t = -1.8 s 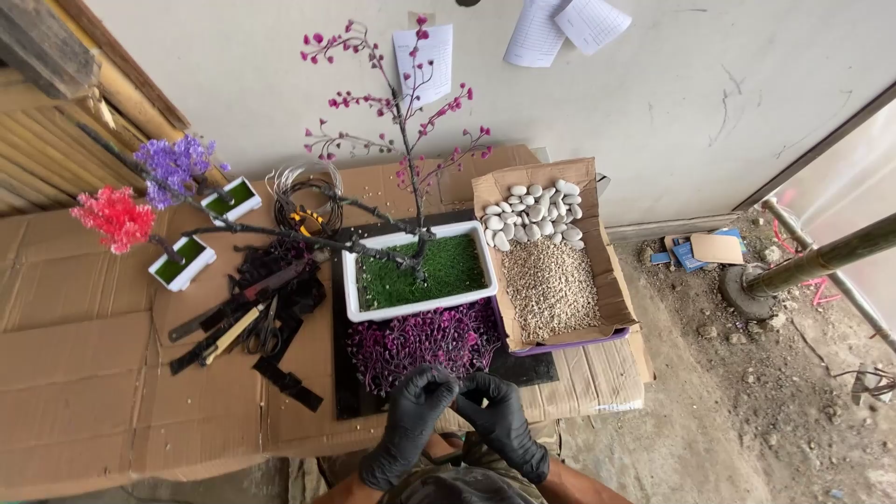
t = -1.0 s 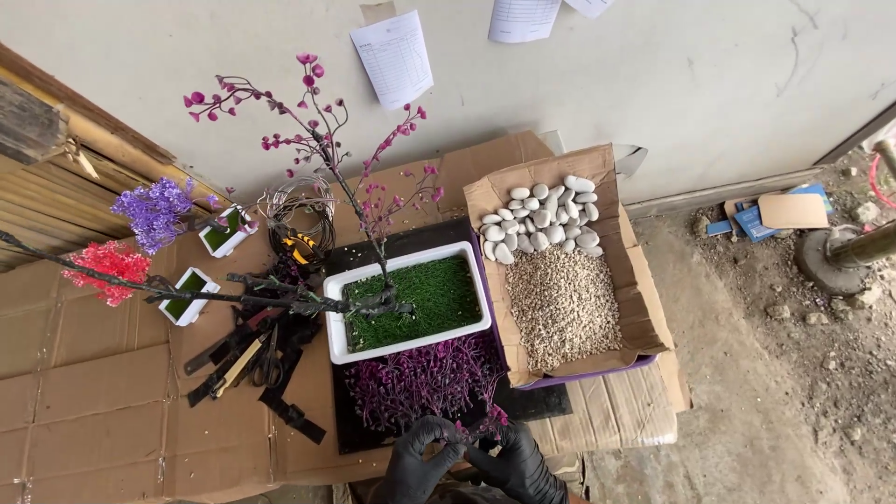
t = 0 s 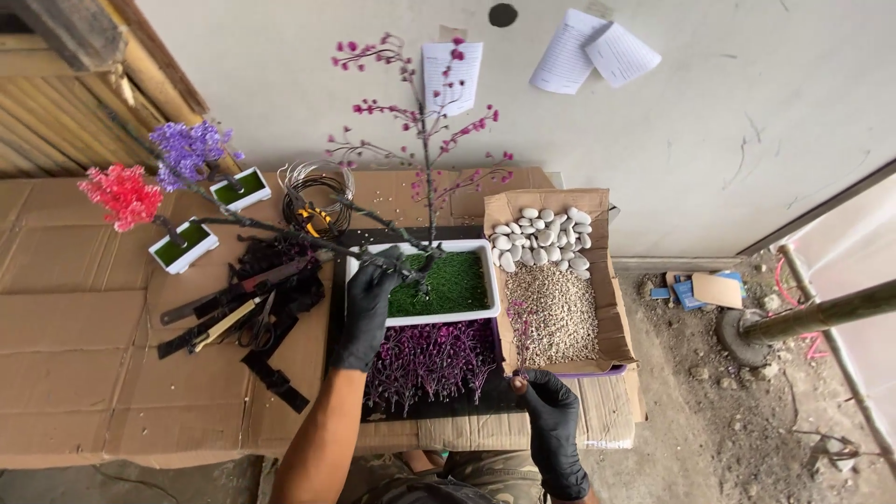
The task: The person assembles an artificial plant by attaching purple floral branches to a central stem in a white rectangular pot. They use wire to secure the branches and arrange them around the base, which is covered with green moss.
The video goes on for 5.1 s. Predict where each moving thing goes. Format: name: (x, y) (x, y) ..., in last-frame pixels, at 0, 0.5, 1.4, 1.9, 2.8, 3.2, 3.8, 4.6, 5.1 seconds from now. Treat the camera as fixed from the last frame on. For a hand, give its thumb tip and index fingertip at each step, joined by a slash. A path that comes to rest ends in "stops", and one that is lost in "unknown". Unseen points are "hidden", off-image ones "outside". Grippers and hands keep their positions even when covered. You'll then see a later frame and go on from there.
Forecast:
purple floral sprig: (521, 329) (494, 310) (472, 217) (459, 211) (454, 222) (446, 221) (447, 225) (436, 222) (449, 235)
left hand: (397, 266)/(401, 250) (419, 252)/(429, 239) (416, 275)/(418, 250) (421, 278)/(421, 271) (427, 275)/(417, 270) (426, 276)/(417, 273) (433, 273)/(428, 279) stops
right hand: (515, 381)/(519, 375) (477, 352)/(480, 347) (450, 246)/(453, 248) (448, 240)/(446, 239) (444, 246)/(442, 248) (439, 248)/(438, 250) (432, 249)/(430, 256) (429, 253)/(429, 258) (429, 259)/(430, 259)

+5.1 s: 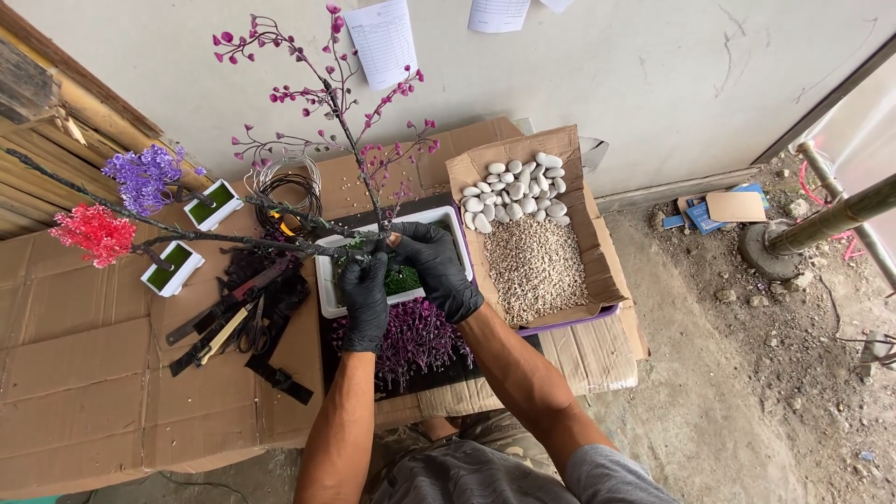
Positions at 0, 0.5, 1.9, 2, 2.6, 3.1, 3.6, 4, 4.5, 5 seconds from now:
left hand: (395, 247)/(387, 253) (391, 250)/(388, 260) (384, 258)/(380, 253) (388, 257)/(380, 251) (353, 351)/(337, 332) (353, 403)/(345, 392) (347, 377)/(334, 384) (342, 380)/(340, 382) (370, 364)/(353, 346) (382, 338)/(376, 331)
right hand: (379, 232)/(383, 232) (382, 230)/(387, 235) (452, 347)/(456, 343) (468, 365)/(470, 361) (451, 370)/(467, 364) (432, 378)/(436, 371) (382, 348)/(376, 335) (380, 337)/(381, 332) (389, 343)/(391, 337) (394, 339)/(391, 334)

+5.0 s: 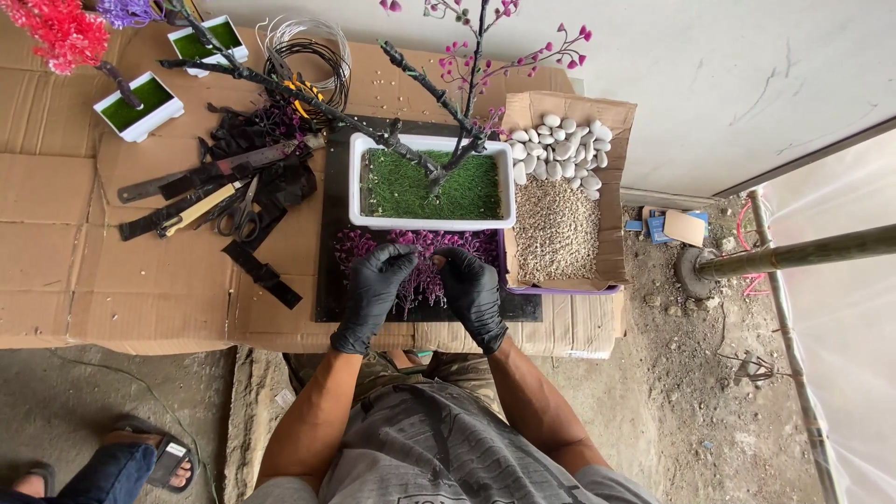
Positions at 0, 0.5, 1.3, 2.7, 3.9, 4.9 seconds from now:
purple floral sprig: (426, 249) (433, 242) (446, 245) (476, 262) (492, 249) (477, 270)
left hand: (422, 254)/(416, 245) (393, 244)/(394, 236) (391, 248)/(387, 233) (455, 300)/(459, 289) (454, 285)/(457, 275) (457, 296)/(459, 296)
right hand: (436, 258)/(434, 252) (441, 246)/(439, 242) (457, 245)/(452, 242) (462, 287)/(474, 279) (462, 272)/(460, 272) (450, 293)/(453, 297)

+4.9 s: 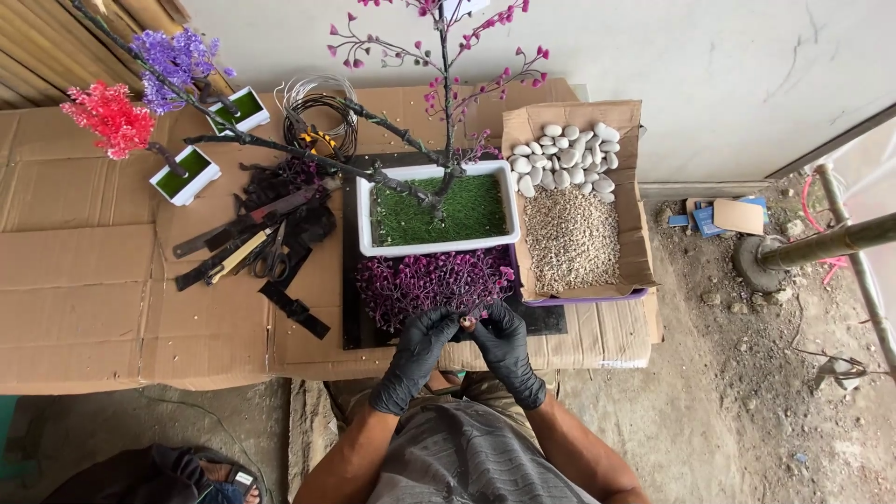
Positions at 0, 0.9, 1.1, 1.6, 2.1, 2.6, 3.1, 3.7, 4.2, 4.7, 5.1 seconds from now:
purple floral sprig: (486, 291) (524, 178) (511, 171) (504, 171) (506, 171) (499, 170) (492, 171) (488, 173) (492, 189) (494, 174) (499, 169)
left hand: (468, 318)/(473, 318) (452, 212)/(439, 187) (452, 204)/(442, 191) (456, 204)/(445, 194) (457, 207)/(449, 197) (459, 206)/(451, 195) (461, 204)/(453, 193) (461, 202)/(456, 194) (464, 203)/(460, 198) (457, 206)/(451, 196) (450, 210)/(445, 198)
right hand: (460, 316)/(464, 320) (477, 208)/(477, 212) (467, 193)/(470, 193) (454, 196)/(457, 194) (456, 194)/(461, 192) (449, 197)/(455, 192) (454, 201)/(457, 198) (457, 201)/(459, 202) (454, 200)/(456, 199) (446, 205)/(452, 204) (443, 204)/(448, 200)

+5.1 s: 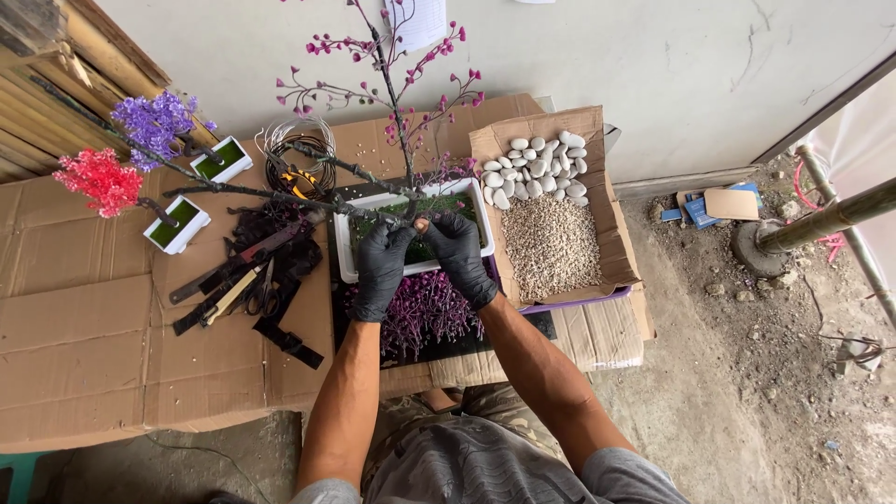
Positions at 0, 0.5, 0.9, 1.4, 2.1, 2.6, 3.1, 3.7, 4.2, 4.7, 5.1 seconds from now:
left hand: (417, 226)/(410, 215) (402, 231)/(390, 220) (383, 344)/(374, 333) (405, 361)/(403, 353) (427, 351)/(425, 334) (441, 349)/(443, 347) (432, 368)/(432, 357) (416, 353)/(417, 345) (399, 345)/(406, 335) (415, 355)/(420, 342) (423, 354)/(421, 342)
right hand: (408, 221)/(413, 217) (465, 303)/(467, 297) (481, 363)/(486, 351) (467, 320)/(477, 321) (459, 328)/(466, 329) (431, 373)/(432, 366) (501, 263)/(502, 259) (453, 338)/(456, 327) (430, 338)/(428, 330) (411, 354)/(411, 353) (412, 360)/(416, 359)

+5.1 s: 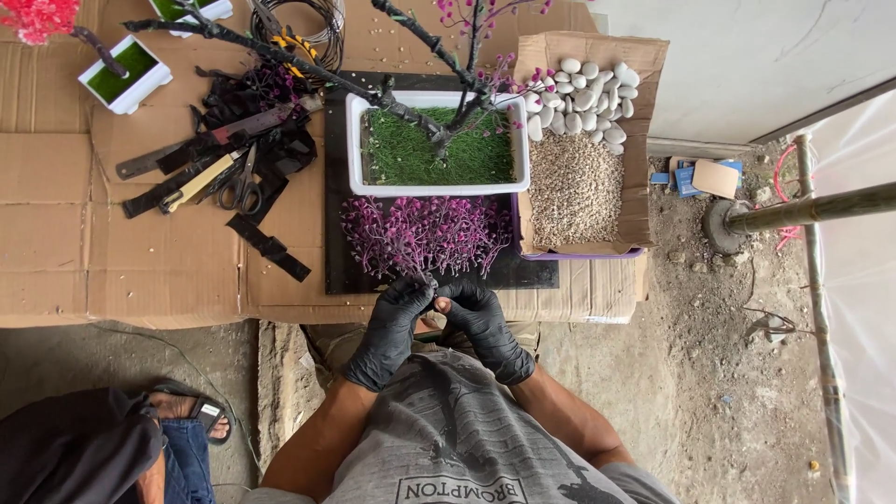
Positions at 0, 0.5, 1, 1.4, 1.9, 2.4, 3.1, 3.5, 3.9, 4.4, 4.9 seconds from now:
purple floral sprig: (417, 259) (446, 266) (451, 264) (451, 256) (402, 278) (355, 261) (409, 277) (405, 278) (380, 241) (385, 230) (382, 226)
left hand: (429, 287)/(426, 274) (394, 270)/(377, 254) (403, 258)/(387, 232) (435, 296)/(429, 282) (440, 288)/(440, 280) (407, 252)/(382, 260) (449, 301)/(445, 285) (438, 295)/(430, 286) (410, 261)/(400, 258) (412, 252)/(396, 263) (407, 259)/(378, 233)
right hand: (431, 297)/(435, 295) (454, 302)/(458, 306) (459, 301)/(462, 306) (451, 291)/(456, 293) (445, 299)/(453, 294) (440, 280)/(444, 272) (446, 291)/(447, 298) (433, 309)/(437, 310) (489, 249)/(491, 243) (491, 244)/(492, 241) (497, 231)/(496, 233)

